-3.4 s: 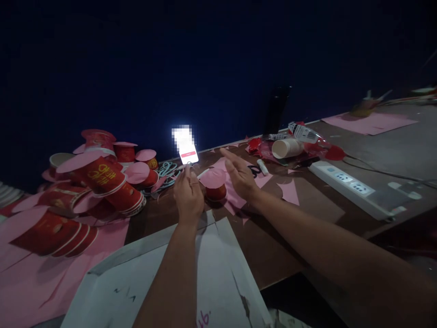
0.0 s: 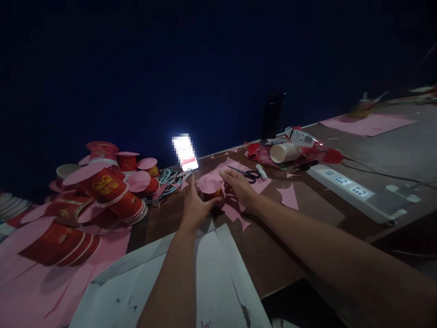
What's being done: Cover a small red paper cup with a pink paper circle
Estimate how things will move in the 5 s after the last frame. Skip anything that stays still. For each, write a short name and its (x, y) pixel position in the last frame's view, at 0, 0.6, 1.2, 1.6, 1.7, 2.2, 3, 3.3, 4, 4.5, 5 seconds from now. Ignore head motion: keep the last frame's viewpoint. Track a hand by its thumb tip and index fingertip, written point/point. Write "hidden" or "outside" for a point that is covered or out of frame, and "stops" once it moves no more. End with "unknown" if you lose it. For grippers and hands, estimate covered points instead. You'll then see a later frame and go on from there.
right hand: (220, 172)/(221, 177) (216, 181)/(208, 171) (213, 184)/(207, 173) (212, 185)/(207, 173) (213, 185)/(208, 171) (217, 178)/(212, 167) (206, 182)/(207, 174) (205, 184)/(207, 174) (206, 186)/(207, 173) (219, 174)/(216, 165) (216, 179)/(211, 171)

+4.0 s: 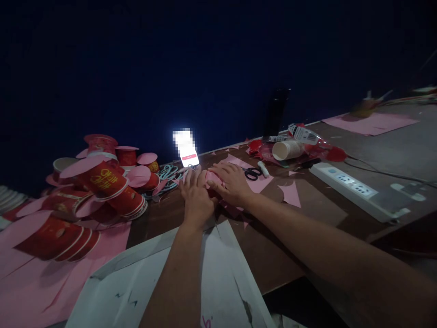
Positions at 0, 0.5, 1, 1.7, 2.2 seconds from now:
left hand: (214, 191)/(206, 169) (222, 191)/(200, 167) (221, 192)/(202, 169) (215, 187)/(195, 165) (207, 179)/(196, 167)
right hand: (208, 182)/(209, 169) (222, 170)/(218, 161) (218, 175)/(213, 167) (222, 170)/(222, 157) (215, 177)/(219, 160)

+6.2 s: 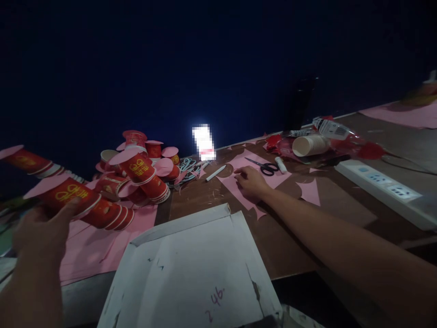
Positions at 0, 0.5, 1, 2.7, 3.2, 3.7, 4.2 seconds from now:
small red paper cup with pink circle top: hidden (79, 197) (89, 204) (111, 206) stops
white marker pen: (216, 172) (216, 172) (216, 172) (216, 172) (216, 172) (220, 170) (229, 167)

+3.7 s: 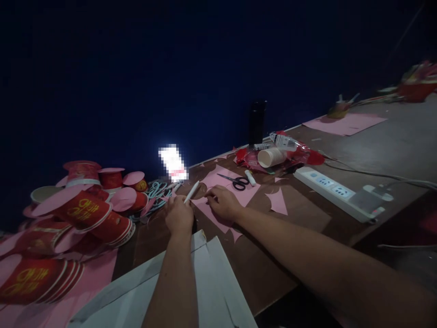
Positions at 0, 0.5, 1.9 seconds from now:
white marker pen: (192, 191) (200, 188) (210, 177)
left hand: (187, 200)/(188, 200) (195, 196)/(196, 193) (214, 205)/(216, 207)
right hand: (208, 197)/(205, 197) (208, 195)/(203, 189) (211, 186)/(200, 176)

